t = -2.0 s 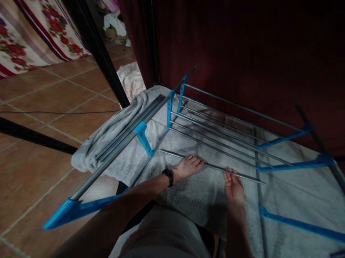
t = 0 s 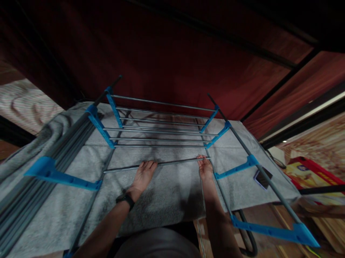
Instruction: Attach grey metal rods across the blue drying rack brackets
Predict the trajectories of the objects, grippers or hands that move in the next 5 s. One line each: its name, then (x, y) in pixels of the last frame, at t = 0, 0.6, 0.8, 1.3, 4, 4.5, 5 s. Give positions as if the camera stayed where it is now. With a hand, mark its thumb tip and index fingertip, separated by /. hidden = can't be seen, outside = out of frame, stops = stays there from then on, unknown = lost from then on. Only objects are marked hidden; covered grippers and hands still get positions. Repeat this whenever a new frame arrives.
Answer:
grey metal rod: (160, 163) (160, 164) (160, 164) (159, 165) (170, 162) (167, 163) (163, 162)
left hand: (151, 169)/(157, 166) (150, 169)/(157, 166) (151, 170)/(157, 166) (151, 170)/(157, 166) (134, 159)/(131, 164) (127, 159)/(124, 163) (132, 158)/(128, 163)

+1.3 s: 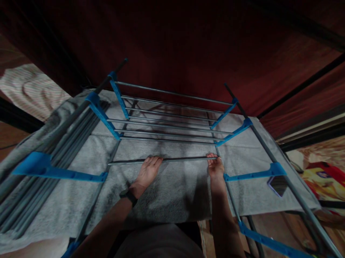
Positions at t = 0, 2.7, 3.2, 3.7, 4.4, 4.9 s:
grey metal rod: (165, 160) (177, 159) (173, 159) (169, 158) (162, 158) (174, 159)
left hand: (157, 164)/(163, 161) (139, 153)/(136, 158) (132, 153)/(129, 157) (137, 152)/(133, 157) (151, 157)/(149, 158) (140, 154)/(136, 157)

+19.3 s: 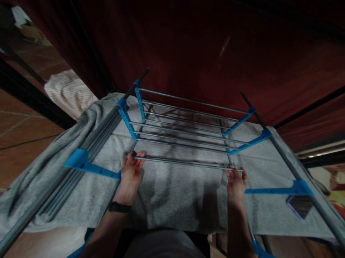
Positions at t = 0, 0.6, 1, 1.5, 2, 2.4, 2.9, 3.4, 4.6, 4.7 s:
grey metal rod: (185, 163) (189, 161) (189, 162) (192, 160) (199, 158) (202, 157) (208, 157) (216, 159) (225, 159) (226, 159)
left hand: (132, 155)/(133, 154) (135, 157)/(136, 155) (136, 157)/(137, 156) (135, 160)/(135, 159) (138, 163)/(138, 159) (142, 163)/(141, 160) (144, 163)/(144, 161) (153, 165)/(151, 164) (168, 170)/(163, 168) (169, 170)/(164, 169)
right hand: (234, 168)/(241, 169) (237, 162)/(238, 165) (237, 162)/(239, 163) (240, 157)/(241, 157) (238, 153)/(238, 150) (235, 152)/(236, 149) (234, 153)/(235, 150) (232, 154)/(233, 152) (224, 156)/(227, 154) (223, 156)/(226, 155)

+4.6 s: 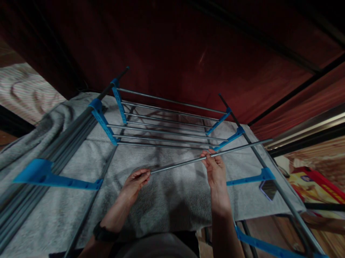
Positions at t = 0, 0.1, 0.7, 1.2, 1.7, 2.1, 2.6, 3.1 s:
grey metal rod: (208, 157) (208, 157) (212, 155) (213, 154) (214, 154) (211, 155) (195, 158) (190, 161)
left hand: (154, 173)/(148, 172) (154, 173)/(149, 172) (159, 177)/(155, 175) (161, 176)/(158, 177) (162, 178)/(158, 177) (160, 178)/(156, 176) (136, 169)/(132, 166) (128, 164)/(120, 170)
right hand: (207, 154)/(209, 152) (206, 154)/(209, 153) (199, 158)/(202, 154) (191, 160)/(194, 158) (187, 164)/(191, 159) (187, 164)/(190, 160) (199, 157)/(201, 155) (207, 160)/(210, 160)

